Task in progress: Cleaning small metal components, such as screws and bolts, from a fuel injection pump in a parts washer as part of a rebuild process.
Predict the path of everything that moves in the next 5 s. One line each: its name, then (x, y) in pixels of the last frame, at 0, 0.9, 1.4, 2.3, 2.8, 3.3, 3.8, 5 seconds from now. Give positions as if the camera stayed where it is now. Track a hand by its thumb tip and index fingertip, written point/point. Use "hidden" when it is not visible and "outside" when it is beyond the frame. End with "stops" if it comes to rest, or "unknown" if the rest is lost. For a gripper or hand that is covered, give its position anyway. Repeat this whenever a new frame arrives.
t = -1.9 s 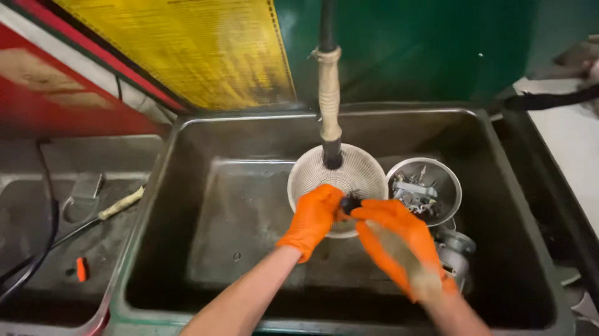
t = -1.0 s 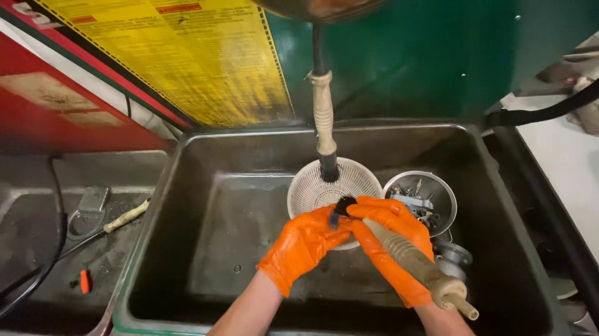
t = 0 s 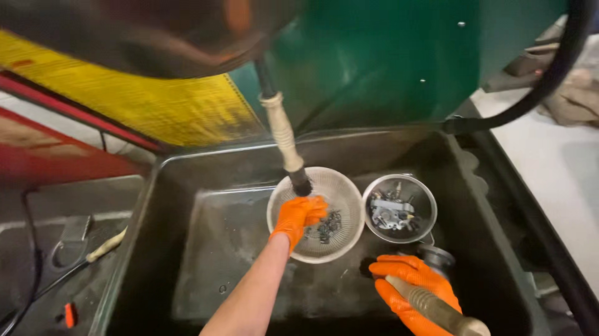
wooden-handled brush with red ferrule: (423, 300) (449, 307) (443, 302) (449, 309) (441, 304) (441, 299) (403, 269) (406, 278)
small metal fitting: hidden hidden hidden hidden hidden (321, 219) hidden (333, 226)
left hand: (317, 200)/(323, 200) (368, 195)/(368, 185) (306, 232)/(312, 222) (293, 225)/(299, 225) (305, 239)/(304, 244) (317, 225)/(317, 230) (316, 245)/(325, 243) (327, 222)/(335, 229)
right hand: (390, 276)/(376, 269) (412, 291)/(407, 279) (412, 291)/(405, 280) (404, 291)/(398, 276) (403, 289)/(398, 276) (399, 280)/(393, 260) (350, 251)/(346, 232) (363, 245)/(362, 227)

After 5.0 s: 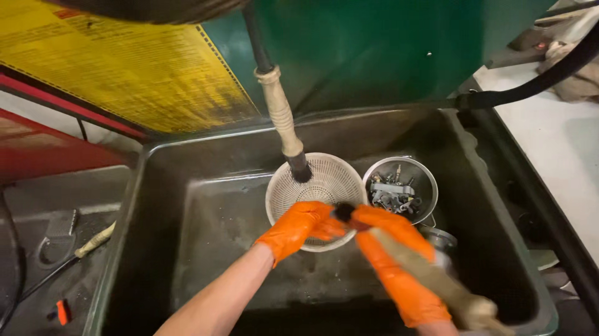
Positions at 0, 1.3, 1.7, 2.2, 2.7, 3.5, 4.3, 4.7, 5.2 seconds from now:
wooden-handled brush with red ferrule: (416, 268) (375, 288) (408, 270) (441, 290) (445, 301) (445, 303) (412, 269) (434, 261) (456, 272)
small metal fitting: (333, 214) (308, 234) (308, 211) (314, 188) (379, 190) hidden hidden hidden hidden
small metal bolt: hidden hidden hidden hidden hidden hidden (307, 229) (317, 226) (332, 220)
left hand: (328, 209)/(336, 216) (303, 225)/(323, 215) (309, 206)/(322, 207) (312, 185)/(322, 183) (376, 187)/(377, 174) (322, 218)/(322, 219) (298, 223)/(295, 237) (309, 220)/(316, 225) (323, 221)/(322, 234)
right hand: (370, 234)/(368, 215) (335, 259)/(327, 236) (359, 246)/(351, 230) (397, 273)/(395, 254) (409, 283)/(404, 265) (404, 282)/(401, 267) (344, 237)/(337, 221) (355, 238)/(346, 225) (374, 244)/(365, 233)

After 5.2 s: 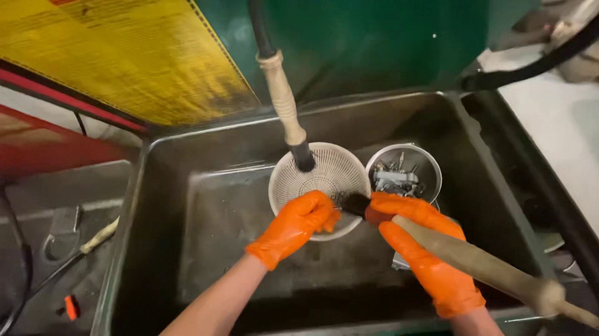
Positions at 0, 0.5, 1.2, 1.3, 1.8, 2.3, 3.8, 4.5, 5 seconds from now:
wooden-handled brush with red ferrule: (463, 256) (429, 242) (472, 289) (477, 295) (470, 294) (455, 268) (443, 252) (373, 194) (365, 201)
small metal bolt: (337, 209) (356, 190) (377, 168) (380, 165) hidden hidden hidden hidden hidden
left hand: (328, 210)/(327, 224) (316, 182)/(327, 191) (379, 179)/(376, 166) (379, 169)/(381, 158) (336, 212)/(335, 206) (329, 214)/(332, 217) (314, 185)/(311, 186) (312, 176)/(312, 175) (332, 204)/(333, 186)
right hand: (380, 231)/(371, 221) (373, 226)/(364, 210) (420, 266)/(411, 249) (427, 274)/(417, 255) (428, 274)/(423, 255) (391, 235)/(381, 219) (389, 236)/(382, 216) (322, 192)/(322, 177) (327, 200)/(329, 185)

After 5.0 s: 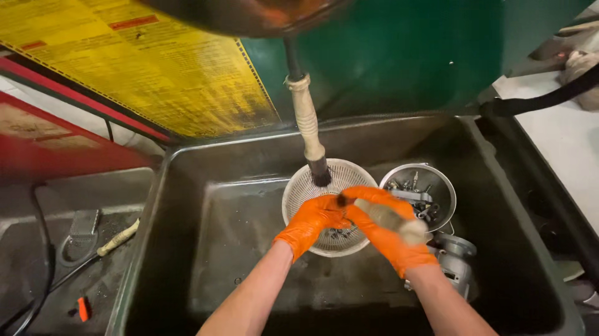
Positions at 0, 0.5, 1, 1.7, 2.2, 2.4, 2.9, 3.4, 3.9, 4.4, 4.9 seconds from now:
wooden-handled brush with red ferrule: (382, 216) (473, 246) (521, 302) (378, 221) (371, 228) (371, 230) (384, 221) (421, 213) (393, 222) (391, 227) (395, 215)
white plastic strainer basket: (332, 207) (332, 207) (332, 207) (339, 222) stops
handful of small screws and washers: hidden hidden hidden (325, 240) (325, 240) (325, 240) (340, 229) (304, 206) (308, 219) (303, 221) (318, 218)
left hand: (347, 217)/(348, 199) (380, 195)/(387, 188) (344, 201)/(347, 205) (295, 219)/(295, 196) (295, 222)/(280, 193) (336, 248)/(340, 226) (339, 226)/(335, 223) (303, 192)/(323, 191) (313, 197)/(331, 190) (317, 201)/(318, 208) (316, 196)/(335, 187)
right hand: (344, 213)/(346, 198) (420, 233)/(415, 219) (461, 271)/(458, 253) (365, 220)/(363, 205) (345, 232)/(342, 220) (340, 240)/(354, 219) (358, 236)/(363, 217) (374, 207)/(367, 198) (345, 218)/(338, 205) (338, 226)/(334, 210) (339, 230)/(336, 212)

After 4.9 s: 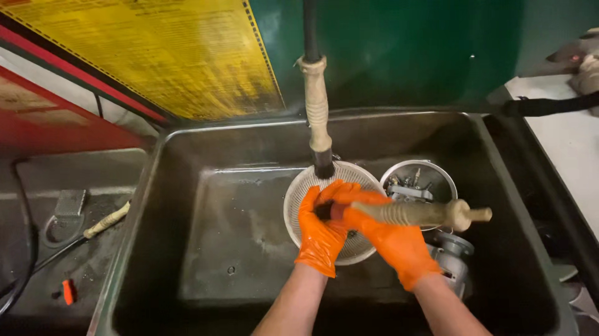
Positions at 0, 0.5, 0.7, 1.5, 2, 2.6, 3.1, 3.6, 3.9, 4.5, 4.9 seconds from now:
wooden-handled brush with red ferrule: (401, 214) (446, 198) (425, 193) (388, 177) (395, 184) (390, 187) (381, 184) (382, 184) (383, 180) (390, 176) (402, 181)
handful of small screws and washers: (323, 214) (323, 186) (324, 182) (328, 189) (329, 191) (333, 197) (315, 194) (330, 193) (328, 201) (321, 199) (315, 197)
left hand: (316, 188)/(336, 181) (317, 174)/(334, 163) (316, 174)/(334, 162) (319, 178)/(333, 176) (320, 178)/(329, 181) (324, 178)/(334, 180) (326, 176)/(339, 177) (329, 173)/(339, 177) (329, 180)/(340, 180) (322, 172)/(339, 166) (326, 165)/(342, 159)
right hand: (342, 227)/(339, 207) (386, 190)/(385, 183) (368, 183)/(370, 177) (341, 184)/(344, 173) (348, 190)/(348, 182) (338, 193)/(340, 182) (333, 188)/(340, 179) (344, 188)/(344, 183) (341, 192)/(340, 184) (342, 182)/(348, 177) (353, 186)/(348, 184)

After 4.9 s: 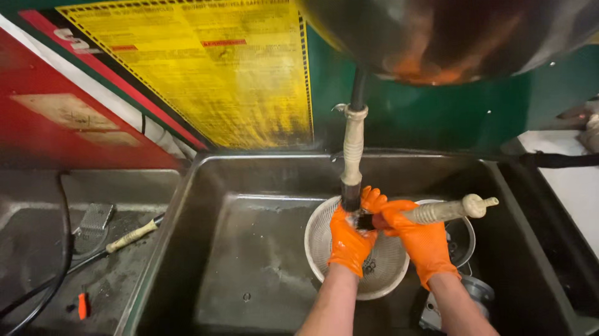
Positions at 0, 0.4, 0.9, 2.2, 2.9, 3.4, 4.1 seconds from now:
wooden-handled brush with red ferrule: (427, 214) (446, 225) (427, 231) (439, 270) (563, 318) outside (441, 270)
handful of small screws and washers: (354, 220) (358, 219) (348, 226) (354, 244) (418, 233) hidden hidden
left hand: (350, 194)/(366, 190) (347, 198)/(367, 192) (340, 198)/(368, 191) (362, 222)/(370, 215) (427, 222)/(428, 219) (431, 232)/(431, 211) (328, 207)/(360, 197)
right hand: (380, 215)/(375, 213) (385, 210)/(392, 206) (379, 226)/(377, 217) (386, 242)/(383, 233) (499, 280)/(480, 271) (523, 294)/(506, 287) (392, 244)/(384, 232)

